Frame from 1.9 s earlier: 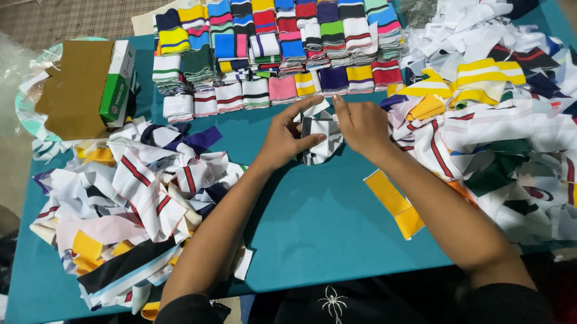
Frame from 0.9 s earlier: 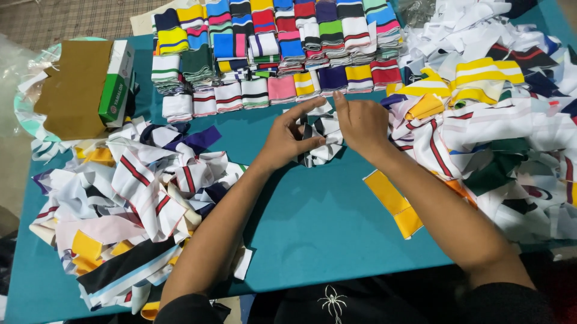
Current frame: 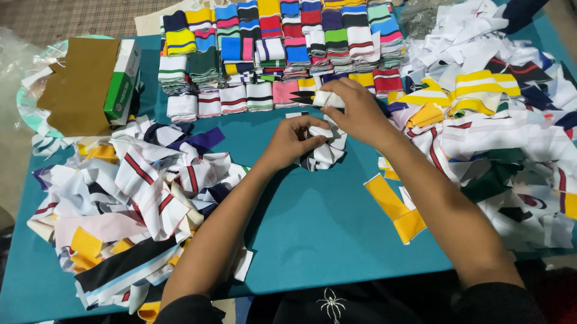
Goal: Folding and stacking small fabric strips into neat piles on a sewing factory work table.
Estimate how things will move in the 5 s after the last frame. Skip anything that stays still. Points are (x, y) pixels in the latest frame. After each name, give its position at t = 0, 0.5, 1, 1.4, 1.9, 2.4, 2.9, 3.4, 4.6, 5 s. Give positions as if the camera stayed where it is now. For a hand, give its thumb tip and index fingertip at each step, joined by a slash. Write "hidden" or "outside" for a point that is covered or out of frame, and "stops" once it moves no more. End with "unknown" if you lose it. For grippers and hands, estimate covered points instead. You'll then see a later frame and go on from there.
white fabric strip with black stripe: (324, 147) (322, 145) (320, 144) (323, 143) (318, 131) (341, 88) (362, 102) (357, 114) (328, 100) (339, 118)
thread snips with white handle: (323, 98) (293, 39) (295, 44) stops
left hand: (324, 142)/(328, 127) (325, 139)/(329, 129) (317, 132)/(307, 98) (320, 132)/(313, 100) (303, 100)/(316, 92) (329, 115)/(337, 119) (327, 153)/(333, 165) (318, 141)/(326, 138) (335, 133)/(340, 93) (308, 113)/(310, 118)
right hand: (327, 109)/(321, 89) (292, 48)/(291, 6) (321, 123)/(316, 113) (343, 101)/(338, 98) (335, 108)/(321, 91) (376, 30)/(366, 31) (444, 2)/outside (416, 13)/(406, 9) (360, 49)/(355, 54) (413, 118)/(414, 138)

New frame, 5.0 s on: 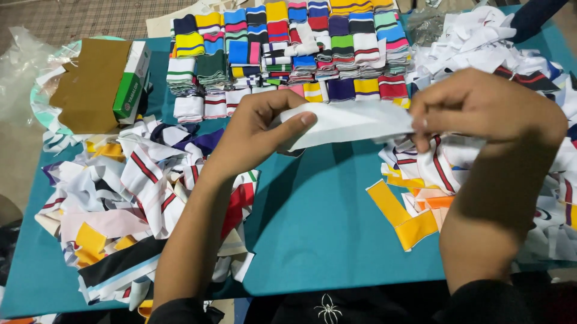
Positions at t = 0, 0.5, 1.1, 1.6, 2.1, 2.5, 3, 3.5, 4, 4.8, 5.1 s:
white fabric strip with black stripe: (343, 123) (322, 155) (341, 130) (331, 123) (319, 132) (318, 150) (315, 159) (312, 173) stops
left hand: (312, 117)/(314, 122) (319, 102)/(314, 100) (330, 179)/(329, 165) (343, 141)/(336, 135) (331, 161)/(336, 160) (326, 183)/(332, 152) (307, 110)/(311, 95) (305, 118)/(312, 112) (314, 121)/(314, 112) (311, 115)/(312, 119) (314, 120)/(313, 119)
right hand: (417, 125)/(418, 145) (312, 137)/(303, 144) (351, 54)/(330, 54) (338, 70)/(318, 61) (326, 79)/(315, 68) (320, 86)/(308, 82) (319, 84)/(312, 67) (335, 118)/(315, 120) (334, 123)/(314, 113) (321, 115)/(314, 118) (324, 113)/(316, 117)

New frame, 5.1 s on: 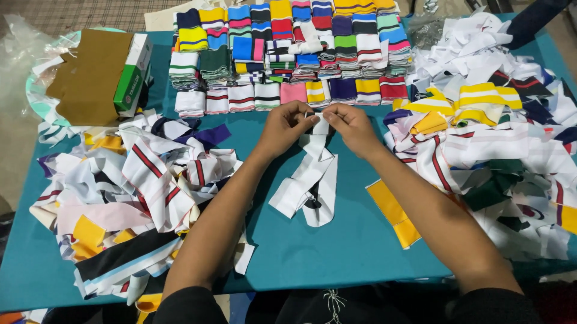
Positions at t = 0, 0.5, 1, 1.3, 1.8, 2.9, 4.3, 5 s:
left hand: (316, 118)/(315, 117) (316, 117)/(315, 116) (315, 118)/(316, 116) (315, 117)/(316, 114) (316, 117)/(316, 114) (317, 121)/(318, 117) (315, 118)/(317, 105) (316, 124)/(315, 115)
right hand: (326, 111)/(318, 115) (325, 114)/(318, 115) (322, 115)/(317, 112) (324, 115)/(318, 113) (324, 111)/(318, 116) (325, 114)/(320, 113) (329, 113)/(322, 104) (324, 114)/(321, 113)

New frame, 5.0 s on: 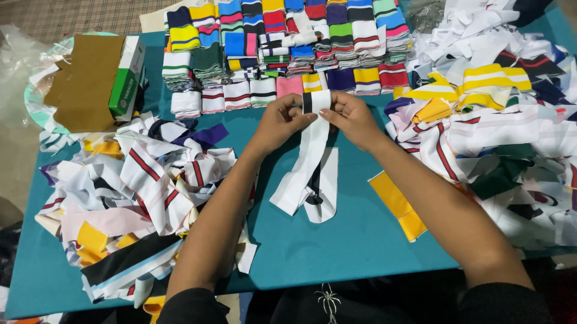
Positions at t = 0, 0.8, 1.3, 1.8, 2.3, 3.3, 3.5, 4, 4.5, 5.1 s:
left hand: (313, 118)/(312, 109) (311, 116)/(312, 104) (313, 117)/(314, 107) (308, 108)/(307, 106) (310, 111)/(310, 108) (314, 114)/(312, 97) (314, 112)/(314, 111) (317, 111)/(314, 112) (307, 115)/(312, 107) (312, 113)/(311, 104)
right hand: (320, 108)/(317, 106) (330, 109)/(318, 106) (319, 110)/(317, 111) (315, 117)/(315, 114) (316, 113)/(313, 109) (322, 110)/(318, 105) (325, 107)/(320, 104) (319, 105)/(315, 107) (320, 111)/(318, 105) (321, 108)/(316, 84)

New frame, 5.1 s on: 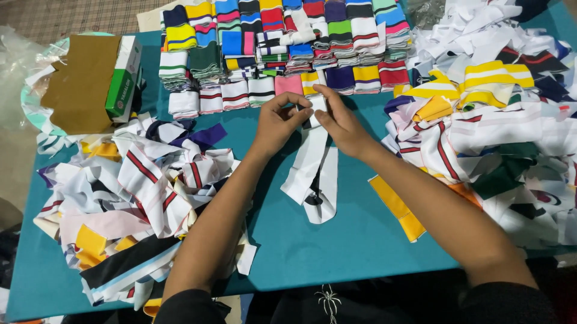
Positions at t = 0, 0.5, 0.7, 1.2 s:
right hand: (321, 108)/(316, 84) (317, 111)/(314, 107) stops

